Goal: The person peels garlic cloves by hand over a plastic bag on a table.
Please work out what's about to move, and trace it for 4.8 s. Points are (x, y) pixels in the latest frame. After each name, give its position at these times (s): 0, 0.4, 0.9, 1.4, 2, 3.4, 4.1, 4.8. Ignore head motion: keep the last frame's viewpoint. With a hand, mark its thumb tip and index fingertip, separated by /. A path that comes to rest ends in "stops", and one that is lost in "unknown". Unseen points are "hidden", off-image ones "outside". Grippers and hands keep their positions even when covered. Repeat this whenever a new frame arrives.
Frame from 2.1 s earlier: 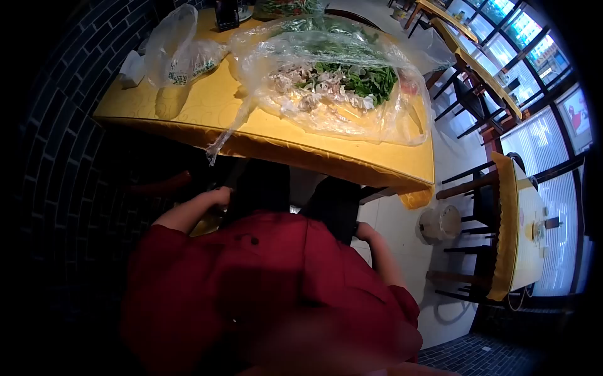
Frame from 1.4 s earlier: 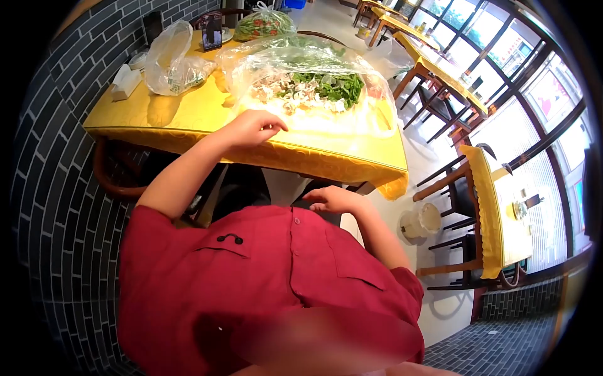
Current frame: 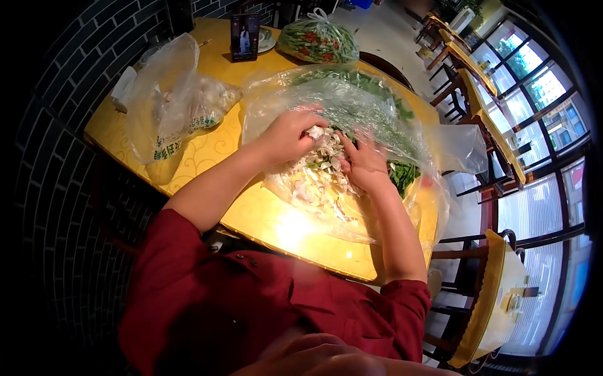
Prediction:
garlic bulb: (316, 133) (331, 150) (359, 171) (351, 177) (366, 169) (345, 173) (338, 175) (349, 168)
left hand: (317, 137)/(326, 124) (335, 155)/(341, 146) (356, 173)/(354, 169) (351, 170)/(351, 172) (373, 167)/(365, 168) (347, 171)/(347, 173) (343, 173)/(341, 174) (347, 161)/(359, 165)
right hand: (341, 161)/(340, 134) (356, 159)/(356, 139) (354, 177)/(365, 182) (346, 181)/(344, 178) (365, 175)/(357, 174) (347, 178)/(339, 175) (347, 177)/(337, 181) (353, 175)/(349, 175)

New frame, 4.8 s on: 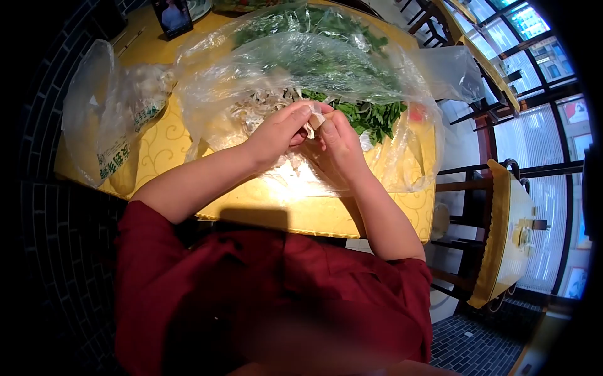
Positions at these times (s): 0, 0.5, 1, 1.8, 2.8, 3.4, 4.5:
garlic bulb: (314, 118) (312, 119) (311, 124) (300, 107) (309, 136) (311, 125) (287, 123)
left hand: (308, 109)/(325, 111) (311, 129)/(325, 103) (312, 131)/(324, 117) (300, 105)/(314, 95) (312, 147)/(317, 133) (315, 132)/(318, 120) (311, 128)/(308, 119)
right hand: (319, 125)/(317, 125) (318, 125)/(323, 130) (317, 127)/(316, 129) (326, 119)/(327, 116) (317, 130)/(311, 138) (324, 119)/(314, 128) (322, 122)/(313, 112)

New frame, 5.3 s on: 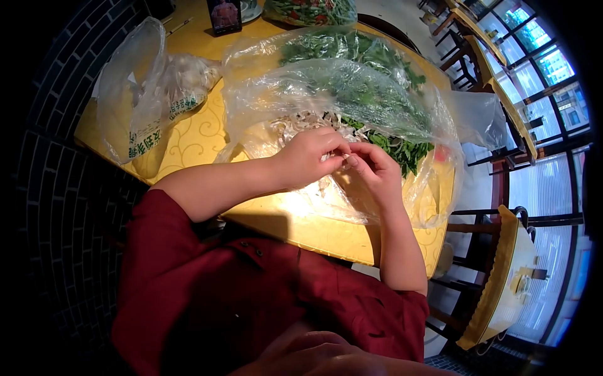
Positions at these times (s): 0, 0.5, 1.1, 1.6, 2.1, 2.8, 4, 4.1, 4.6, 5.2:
garlic bulb: (326, 156) (325, 156) (325, 155) (325, 157) (323, 152) (324, 153) (321, 145) stops
right hand: (349, 160)/(349, 148) (349, 164)/(351, 143) (356, 159)/(357, 157) (357, 160)/(357, 158) (356, 161)/(355, 144) (355, 155)/(356, 146) (358, 159)/(356, 150) (353, 160)/(354, 150) (344, 164)/(351, 153) (355, 158)/(357, 147)

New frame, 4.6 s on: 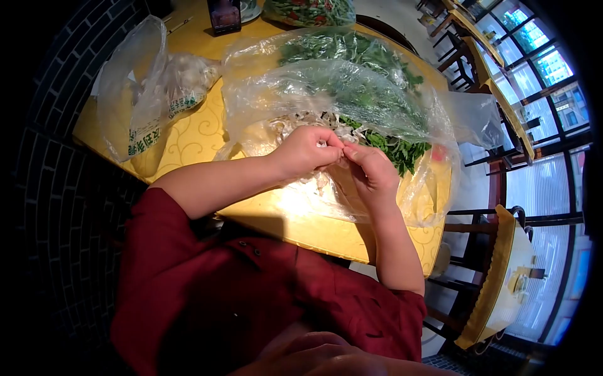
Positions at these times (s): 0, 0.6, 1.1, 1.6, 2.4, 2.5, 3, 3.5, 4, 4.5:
garlic clove: (344, 149) (350, 152) (362, 143) (349, 151) (341, 154) (341, 153) (344, 154) (344, 156) (341, 156) (362, 151)
left hand: (341, 152)/(340, 155) (340, 155)/(339, 154) (336, 150)/(333, 146) (340, 151)/(341, 146) (335, 152)/(337, 146) (334, 152)/(337, 146) (340, 153)/(338, 148) (337, 153)/(337, 150) (336, 154)/(335, 150) (338, 143)/(335, 141)
right hand: (343, 163)/(349, 152) (353, 157)/(356, 146) (367, 145)/(364, 139) (351, 153)/(349, 149) (344, 157)/(345, 152) (344, 158)/(346, 153) (349, 158)/(349, 152) (350, 161)/(350, 152) (349, 165)/(346, 152) (363, 152)/(364, 146)

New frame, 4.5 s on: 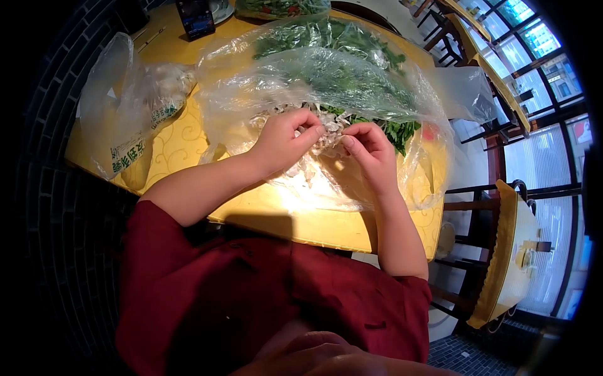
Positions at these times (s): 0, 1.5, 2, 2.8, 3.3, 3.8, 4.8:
garlic bulb: (300, 132) hidden hidden (299, 137) (302, 142) (305, 145) (298, 132)
garlic clove: (345, 138) (335, 152) (335, 143) (329, 141) (329, 143) (329, 145) (342, 131)
left hand: (319, 132)/(316, 131) (328, 158)/(326, 162) (327, 145)/(328, 150) (319, 139)/(320, 138) (319, 142)/(318, 138) (321, 145)/(319, 140) (313, 132)/(312, 127)
right hand: (346, 138)/(347, 132) (341, 148)/(342, 145) (345, 141)/(345, 139) (338, 142)/(339, 138) (331, 145)/(331, 133) (327, 149)/(327, 138) (346, 136)/(343, 122)

